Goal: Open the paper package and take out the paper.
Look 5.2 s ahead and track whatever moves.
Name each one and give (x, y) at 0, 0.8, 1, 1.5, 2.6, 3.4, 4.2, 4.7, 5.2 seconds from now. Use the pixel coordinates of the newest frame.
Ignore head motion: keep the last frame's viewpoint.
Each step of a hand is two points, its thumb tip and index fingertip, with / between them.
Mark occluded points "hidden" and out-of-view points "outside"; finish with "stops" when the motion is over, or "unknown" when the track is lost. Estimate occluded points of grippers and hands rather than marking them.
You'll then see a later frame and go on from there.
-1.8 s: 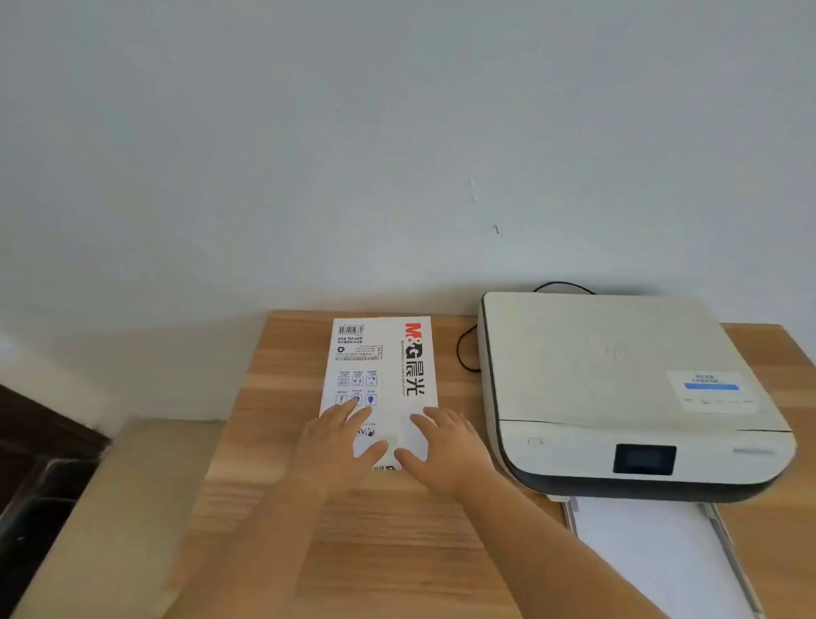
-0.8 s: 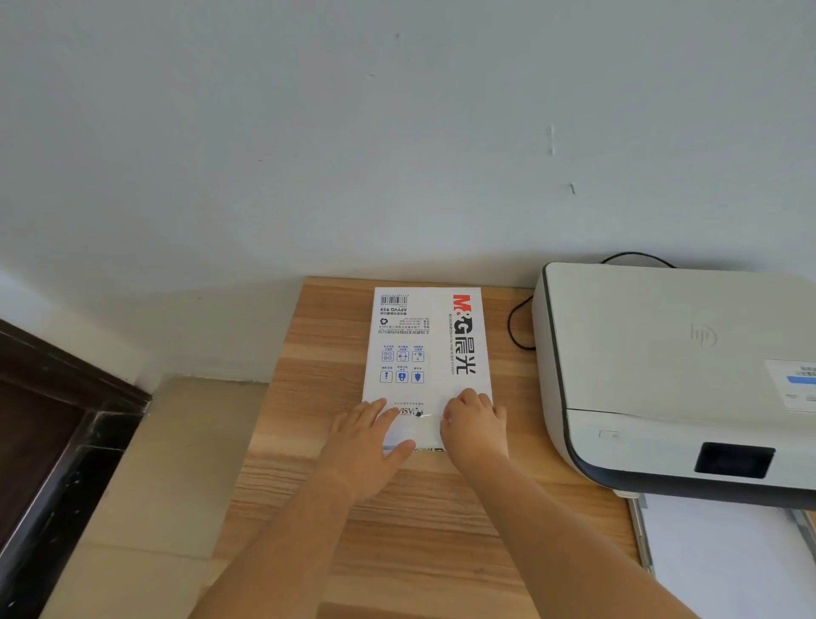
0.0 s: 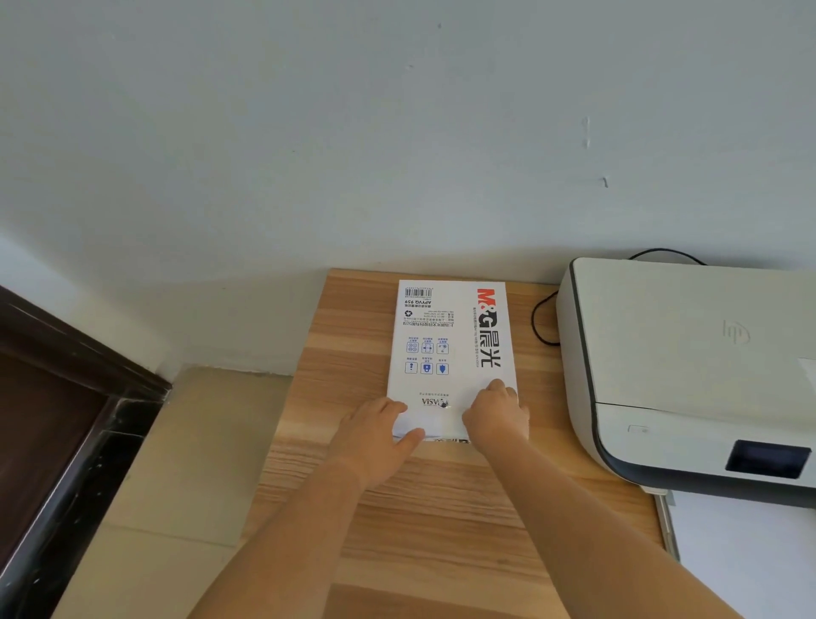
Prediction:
left hand: (420, 426)/(405, 402) (442, 438)/(433, 411) (450, 441)/(442, 412) (447, 448)/(440, 409) (453, 452)/(446, 399) (446, 442)/(443, 396) (461, 410)/(450, 399) (440, 479)/(442, 459) (416, 479)/(430, 450)
right hand: (484, 404)/(482, 402) (475, 494)/(477, 495) (480, 496)/(482, 496) (491, 446)/(502, 407) (516, 478)/(512, 425) (497, 448)/(509, 401) (491, 416)/(496, 394) stops

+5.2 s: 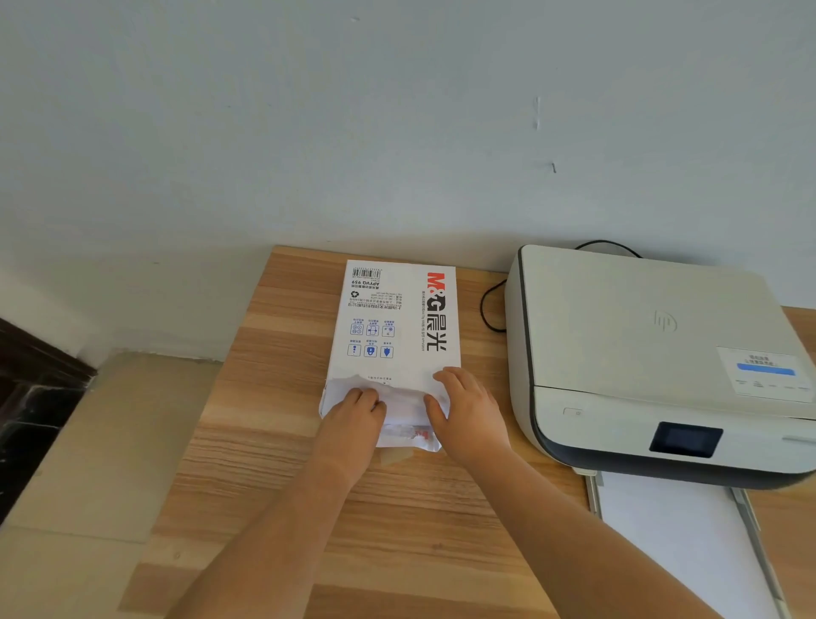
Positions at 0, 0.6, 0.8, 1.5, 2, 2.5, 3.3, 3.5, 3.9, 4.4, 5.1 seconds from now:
thin stack of white paper sheets: hidden hidden hidden hidden (399, 446) (393, 450) (391, 480) (393, 493) (397, 497) (398, 501) (394, 508)
left hand: (352, 465)/(368, 435) (343, 461)/(361, 434) (345, 466)/(363, 438) (358, 472)/(377, 441) (352, 480)/(372, 456) (350, 501)/(372, 478) (379, 504)/(362, 498) (379, 506)/(360, 492) (351, 464)/(332, 442) (338, 488)/(333, 461) (348, 494)/(334, 450)
right hand: (430, 397)/(436, 374) (430, 397)/(437, 376) (429, 402)/(436, 381) (440, 434)/(443, 395) (451, 446)/(453, 405) (471, 460)/(461, 419) (446, 489)/(443, 475) (447, 513)/(442, 494) (449, 525)/(439, 504) (460, 489)/(455, 470) (452, 490)/(454, 456)

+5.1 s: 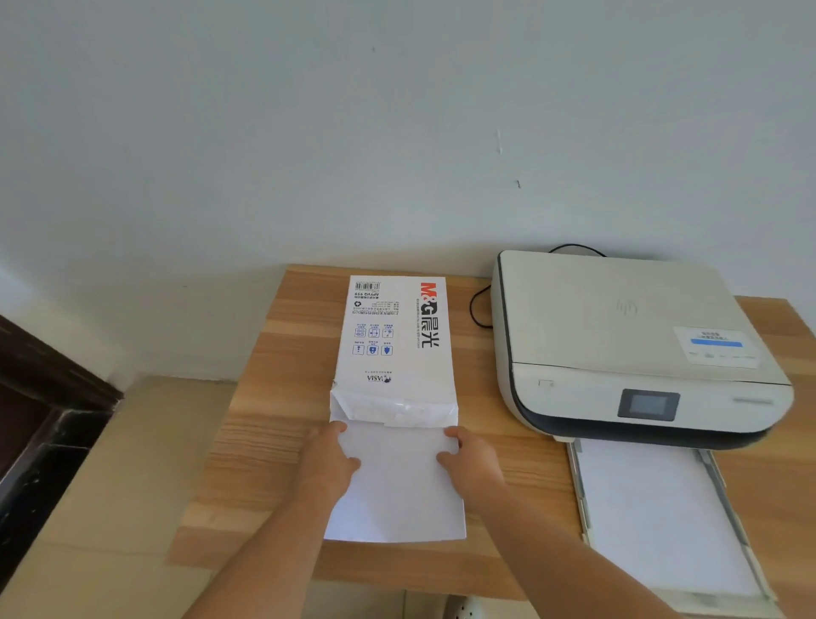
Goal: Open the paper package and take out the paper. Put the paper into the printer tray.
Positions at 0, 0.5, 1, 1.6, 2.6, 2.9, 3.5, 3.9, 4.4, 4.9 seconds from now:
thin stack of white paper sheets: (396, 472) (386, 490) (378, 528) (381, 537) (615, 523) (743, 569) (773, 578) (729, 566) (739, 598) (733, 586)
left hand: (357, 461)/(344, 426) (344, 494)/(338, 448) (332, 548)/(326, 485) (318, 567)/(309, 490) (541, 535)/(516, 452) (680, 587)/(630, 495) (718, 599)/(663, 515) (670, 573)/(642, 513) (676, 602)/(650, 549) (688, 614)/(633, 559)
right hand: (445, 453)/(447, 427) (442, 495)/(442, 456) (440, 543)/(439, 494) (452, 541)/(450, 490) (721, 548)/(720, 463) outside outside (814, 579)/(804, 517) outside/(804, 566) outside/(799, 579)

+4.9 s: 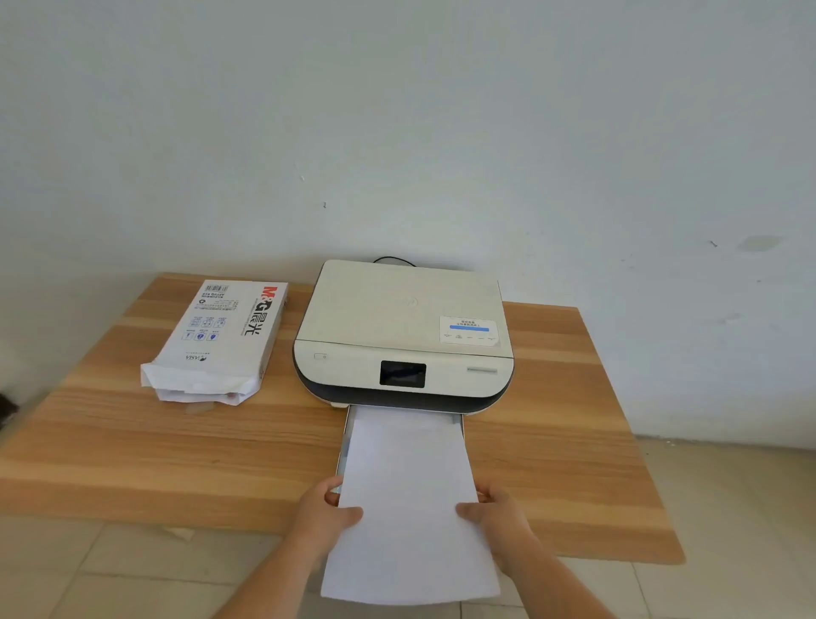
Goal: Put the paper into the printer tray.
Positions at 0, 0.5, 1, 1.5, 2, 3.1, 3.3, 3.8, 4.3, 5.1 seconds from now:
thin stack of white paper sheets: (408, 498) (403, 505) (403, 499) (404, 487) (406, 475) (402, 468) (405, 464) stops
left hand: (362, 518)/(345, 485) (342, 518)/(348, 517) (346, 516)/(342, 510) (338, 502)/(344, 502) (343, 475)/(346, 466) (339, 460)/(346, 449) (348, 453)/(351, 441) (372, 475)/(374, 448) (377, 513)/(394, 475) (378, 502)/(389, 470)
right hand: (459, 518)/(460, 492) (462, 528)/(454, 537) (463, 532)/(456, 535) (462, 501)/(457, 496) (464, 478)/(458, 469) (468, 469)/(460, 449) (469, 460)/(459, 444) (441, 469)/(441, 450) (424, 521)/(415, 479) (427, 514)/(424, 487)

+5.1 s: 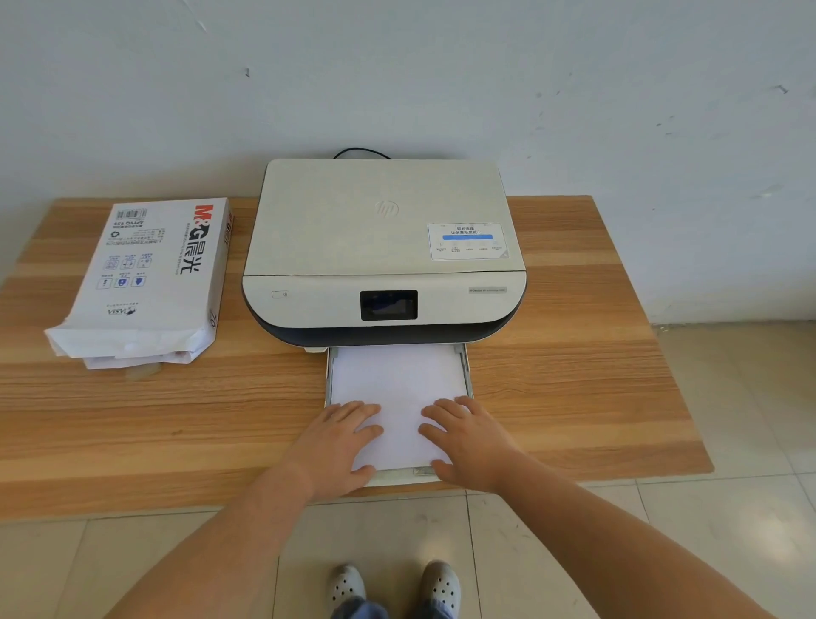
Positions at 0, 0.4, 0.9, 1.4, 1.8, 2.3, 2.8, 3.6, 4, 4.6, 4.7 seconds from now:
left hand: (376, 460)/(385, 420) (368, 459)/(385, 412) (370, 458)/(386, 414) (368, 461)/(380, 402) (365, 464)/(380, 407) (360, 463)/(377, 406) (354, 464)/(370, 405) (351, 464)/(372, 405) (351, 465)/(373, 405) (353, 466)/(373, 406) (360, 454)/(367, 393)
right hand: (435, 463)/(428, 432) (437, 460)/(421, 422) (436, 458)/(420, 416) (443, 446)/(429, 402) (443, 457)/(427, 405) (441, 461)/(420, 412) (445, 463)/(422, 412) (443, 464)/(420, 405) (444, 463)/(421, 406) (444, 463)/(421, 406) (437, 444)/(426, 393)

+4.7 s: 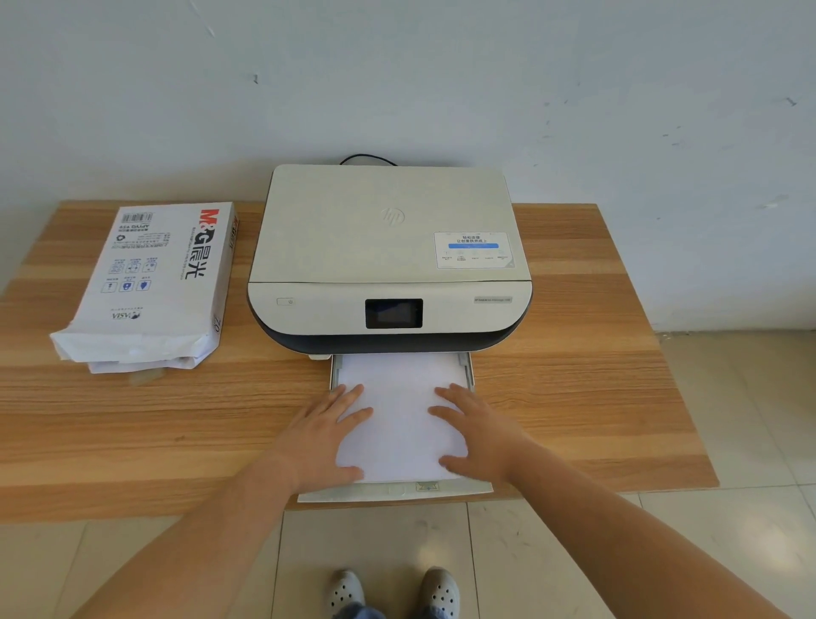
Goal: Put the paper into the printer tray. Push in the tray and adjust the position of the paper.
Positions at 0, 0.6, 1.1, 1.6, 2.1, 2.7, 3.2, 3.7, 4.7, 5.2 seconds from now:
left hand: (363, 464)/(371, 402) (337, 394)/(331, 411) (332, 394)/(330, 410) (333, 394)/(333, 408) (336, 394)/(333, 407) (342, 393)/(335, 402) (333, 394)/(331, 410) (335, 393)/(332, 405) (366, 510)/(360, 435) (365, 498)/(354, 428)
right hand: (441, 455)/(430, 402) (479, 394)/(483, 412) (475, 394)/(476, 403) (473, 395)/(473, 402) (469, 392)/(473, 401) (470, 389)/(472, 398) (474, 395)/(473, 407) (474, 393)/(473, 404) (444, 503)/(454, 427) (445, 488)/(445, 420)

